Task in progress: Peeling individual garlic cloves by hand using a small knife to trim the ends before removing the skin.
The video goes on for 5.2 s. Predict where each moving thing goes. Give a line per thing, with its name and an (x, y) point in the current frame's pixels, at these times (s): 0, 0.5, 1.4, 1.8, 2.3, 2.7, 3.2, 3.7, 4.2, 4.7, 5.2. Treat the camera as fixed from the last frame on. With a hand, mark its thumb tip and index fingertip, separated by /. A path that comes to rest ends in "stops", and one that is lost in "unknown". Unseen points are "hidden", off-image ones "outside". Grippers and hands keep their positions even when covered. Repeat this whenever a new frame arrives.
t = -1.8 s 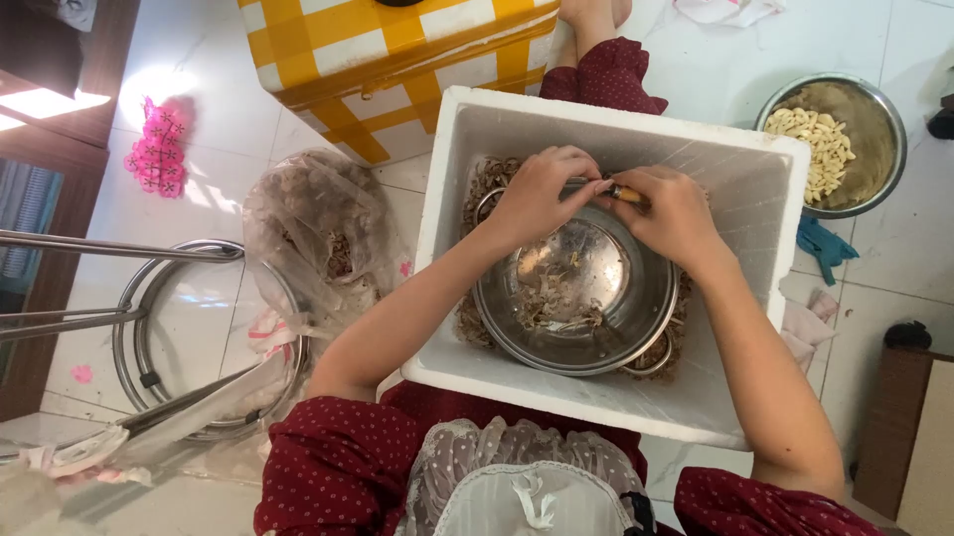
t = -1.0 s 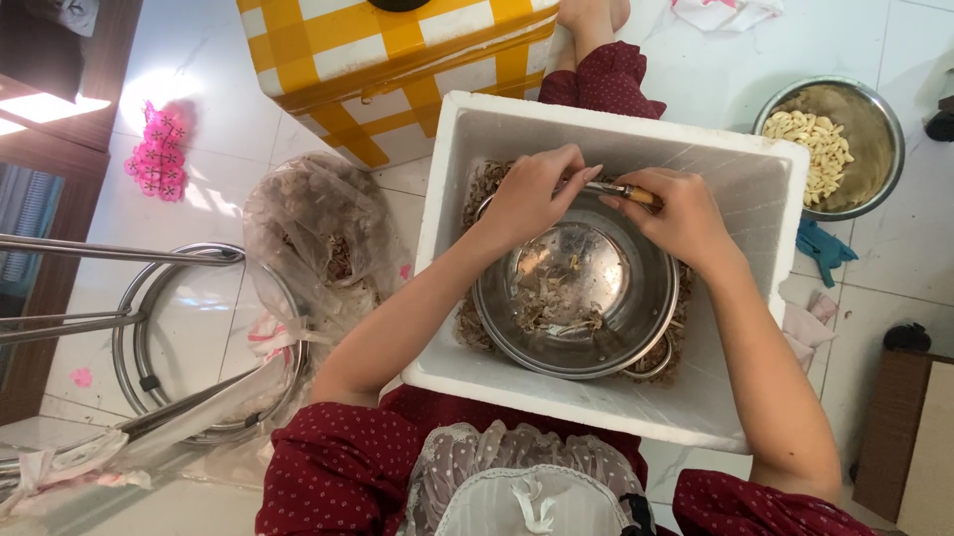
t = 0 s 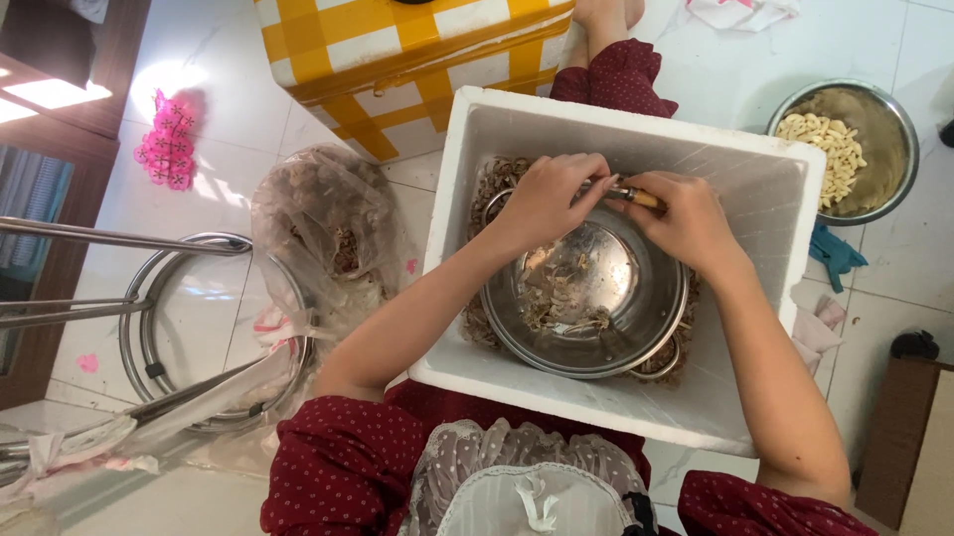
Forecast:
small knife with wooden handle: (629, 194) (627, 205) (641, 233) (602, 241) (601, 236) (596, 225) (600, 218) (599, 217) (596, 216) (582, 218) (565, 228)
left hand: (608, 180)/(606, 189) (557, 205)/(550, 190) (315, 270)/(287, 260) (355, 249)/(348, 234) (333, 264)/(319, 250) (376, 274)/(323, 253) (345, 285)/(335, 277) (343, 289)/(336, 281) (349, 290)/(341, 292) (349, 290)/(342, 292) (351, 290)/(346, 285)
right hand: (619, 204)/(620, 188) (603, 210)/(600, 192) (603, 224)/(609, 222) (565, 231)/(568, 231) (566, 227)/(570, 229) (560, 218)/(564, 219) (564, 214)/(567, 214) (563, 214)/(568, 215) (562, 215)/(567, 214) (552, 220)/(555, 214) (533, 230)/(533, 225)

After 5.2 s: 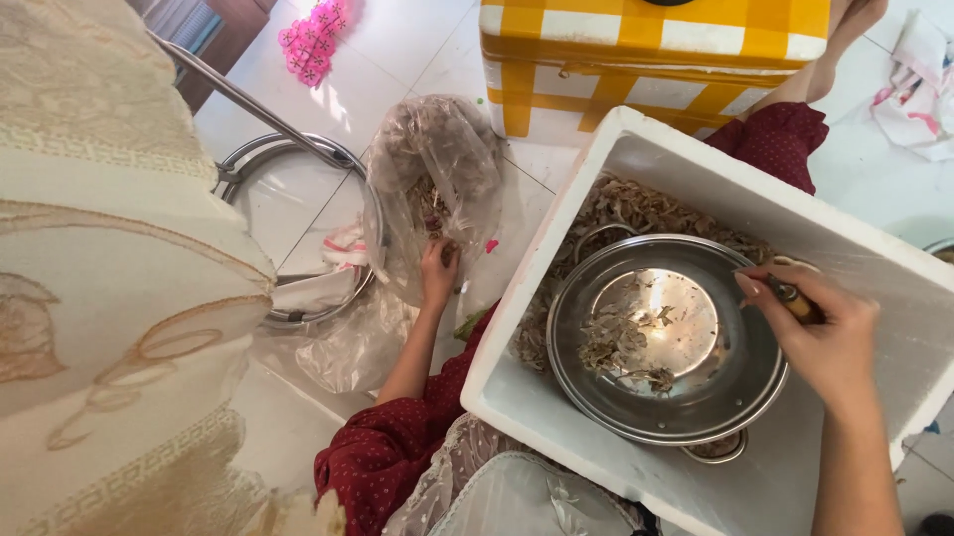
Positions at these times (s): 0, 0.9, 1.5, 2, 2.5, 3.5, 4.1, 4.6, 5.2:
small knife with wooden handle: (789, 295) (776, 297) (767, 297) (773, 301) (769, 301) (761, 299) (763, 296) (755, 291) (753, 287)
small brownish garlic piece: hidden (437, 227) (484, 188) (540, 225) (579, 236) hidden hidden hidden hidden
left hand: (457, 248)/(454, 241) (440, 230)/(436, 231) (489, 198)/(479, 175) (539, 242)/(542, 215) (567, 249)/(585, 228) (446, 214)/(442, 207) (448, 221)/(446, 225) (398, 153)/(399, 126) (410, 165)/(404, 151)
right hand: (747, 281)/(748, 277) (732, 287)/(734, 279) (724, 292)/(729, 279) (730, 294)/(731, 281) (730, 294)/(731, 283) (718, 292)/(721, 281) (721, 287)/(721, 281) (717, 285)/(716, 277) (717, 280)/(716, 272)

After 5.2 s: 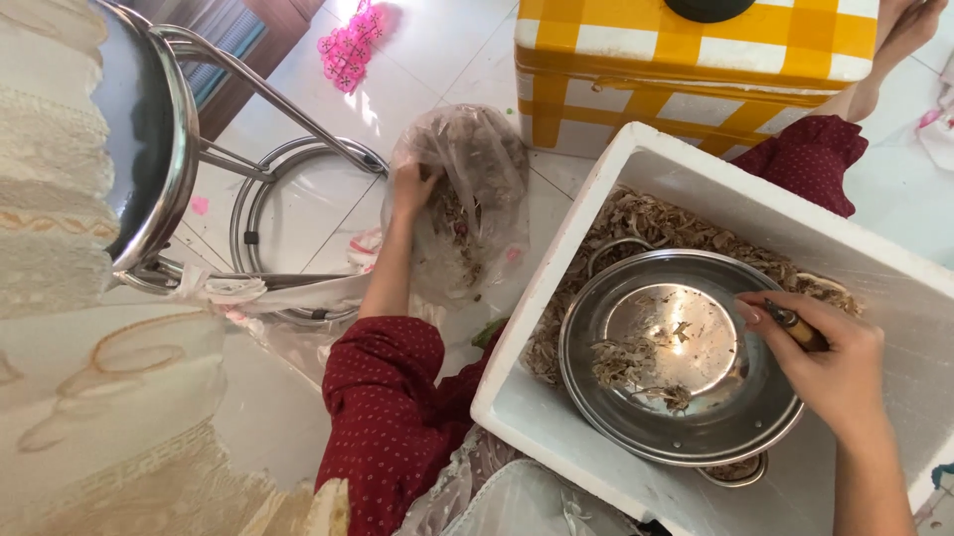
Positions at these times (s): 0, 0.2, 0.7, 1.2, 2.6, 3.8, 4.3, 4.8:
small knife with wooden handle: (789, 320) (786, 317) (782, 318) (786, 323) (778, 325) (819, 334) (863, 328) (831, 327)
handful of unpeeled garlic cloves: hidden hidden hidden hidden (447, 224) (609, 285) (793, 368) (734, 389)
left hand: (438, 175)/(434, 161) (458, 178)/(460, 166) (449, 166)/(449, 159) (447, 188)/(452, 176) (457, 229)/(465, 224) (558, 260)/(569, 258) (733, 365)/(715, 348) (731, 335)/(714, 332)
right hand: (750, 310)/(749, 302) (747, 311)/(745, 300) (745, 311)/(743, 303) (753, 315)/(748, 307) (741, 319)/(740, 311) (776, 327)/(777, 313) (815, 312)/(823, 302) (810, 323)/(811, 303)

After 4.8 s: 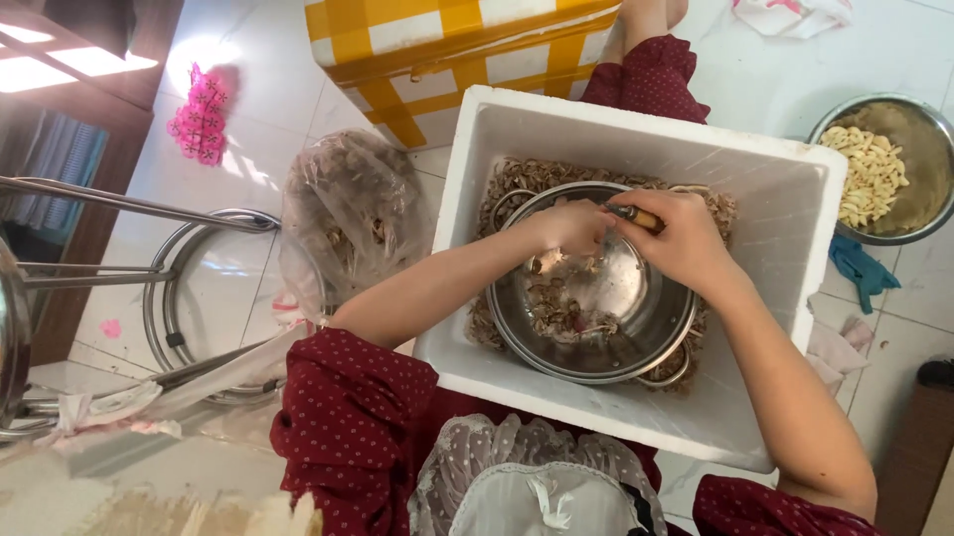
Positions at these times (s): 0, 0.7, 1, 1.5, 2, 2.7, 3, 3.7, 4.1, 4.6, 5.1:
small knife with wooden handle: (632, 214) (654, 163) (626, 181) (621, 183) (629, 177) (611, 189) (598, 195) (594, 197) (593, 201) (603, 197) (668, 168)
garlic clove: hidden (616, 213) (605, 177) (604, 172) (622, 181) (602, 166) (589, 171) (584, 174) (585, 178) (591, 179) (597, 179)
left hand: (601, 250)/(589, 253) (616, 229)/(624, 211) (602, 188)/(601, 184) (602, 177)/(611, 163) (618, 198)/(631, 165) (604, 176)/(607, 155) (596, 176)/(596, 159) (594, 176)/(592, 164) (594, 177)/(590, 169) (594, 183)/(594, 167) (598, 188)/(605, 162)
right hand: (616, 217)/(610, 200) (661, 167)/(643, 138) (639, 192)/(620, 166) (631, 194)/(616, 158) (631, 192)/(630, 155) (619, 202)/(609, 163) (607, 209)/(598, 170) (600, 210)/(594, 178) (599, 211)/(592, 174) (612, 203)/(606, 171) (670, 179)/(677, 134)

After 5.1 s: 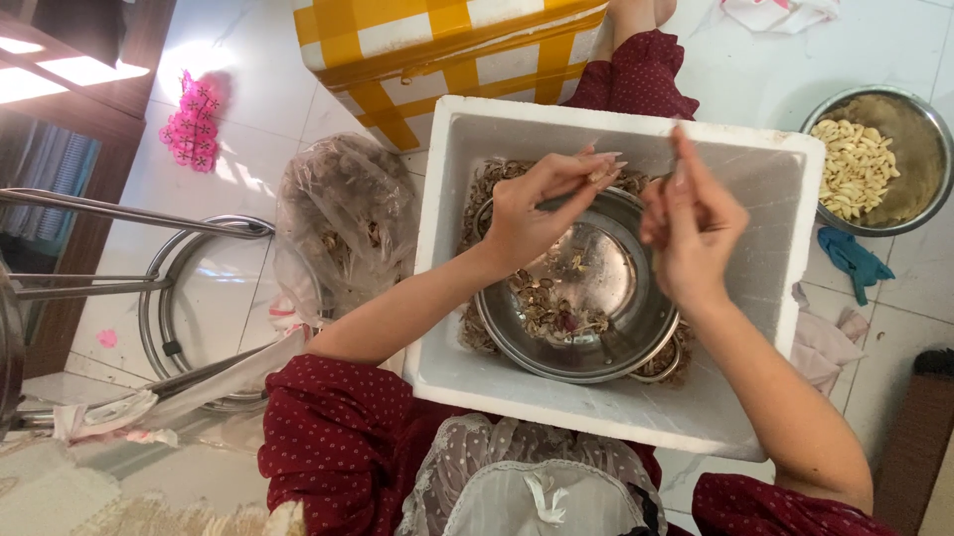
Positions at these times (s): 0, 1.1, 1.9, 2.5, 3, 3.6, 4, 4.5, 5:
small knife with wooden handle: (674, 161) (608, 184) (611, 187) (607, 191) (608, 195) (645, 173) (623, 177) (615, 180) (624, 176)
right hand: (676, 172)/(682, 126) (613, 196)/(600, 161) (621, 200)/(610, 160) (612, 199)/(601, 163) (617, 199)/(605, 165) (652, 183)/(648, 144) (633, 195)/(626, 151) (623, 194)/(615, 155) (631, 191)/(619, 154)

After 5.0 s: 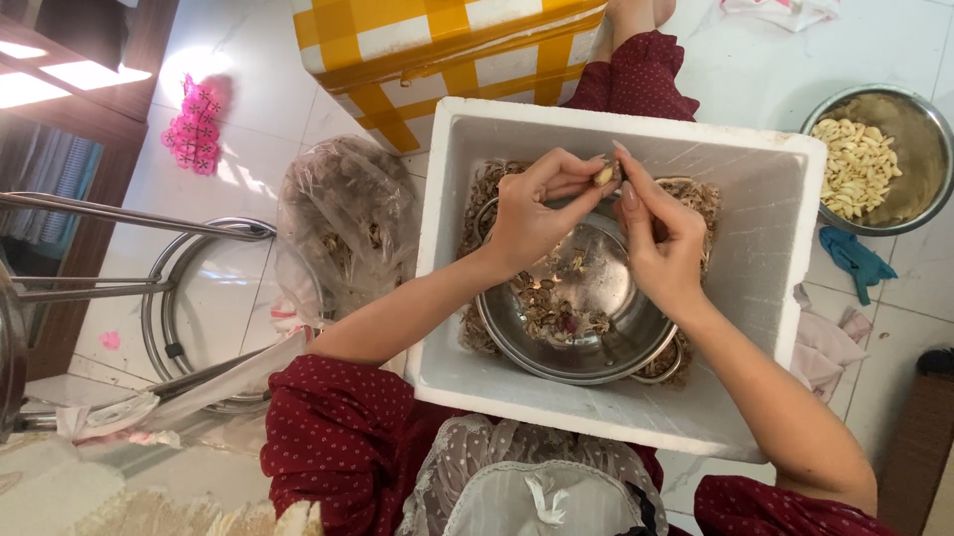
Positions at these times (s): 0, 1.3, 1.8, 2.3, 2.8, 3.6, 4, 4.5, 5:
small knife with wooden handle: (622, 176) (617, 178) (629, 176) (618, 184) (611, 185) (635, 189) (643, 186) (644, 178) (625, 186)
garlic clove: (604, 176) (602, 169) (606, 169) (606, 176) (601, 176) (622, 171) (624, 167) (604, 153) (609, 164)
left hand: (606, 185)/(607, 162) (602, 177)/(608, 153) (598, 172)/(608, 136) (601, 180)/(608, 162) (599, 179)/(605, 167) (613, 181)/(619, 164) (616, 174)/(629, 147) (596, 161)/(603, 146) (604, 175)/(607, 161)
right hand: (629, 190)/(617, 153) (627, 189)/(616, 152) (633, 190)/(622, 154) (625, 198)/(610, 162) (621, 193)/(605, 160) (645, 183)/(628, 151) (656, 179)/(641, 145) (655, 181)/(642, 144) (636, 192)/(624, 154)

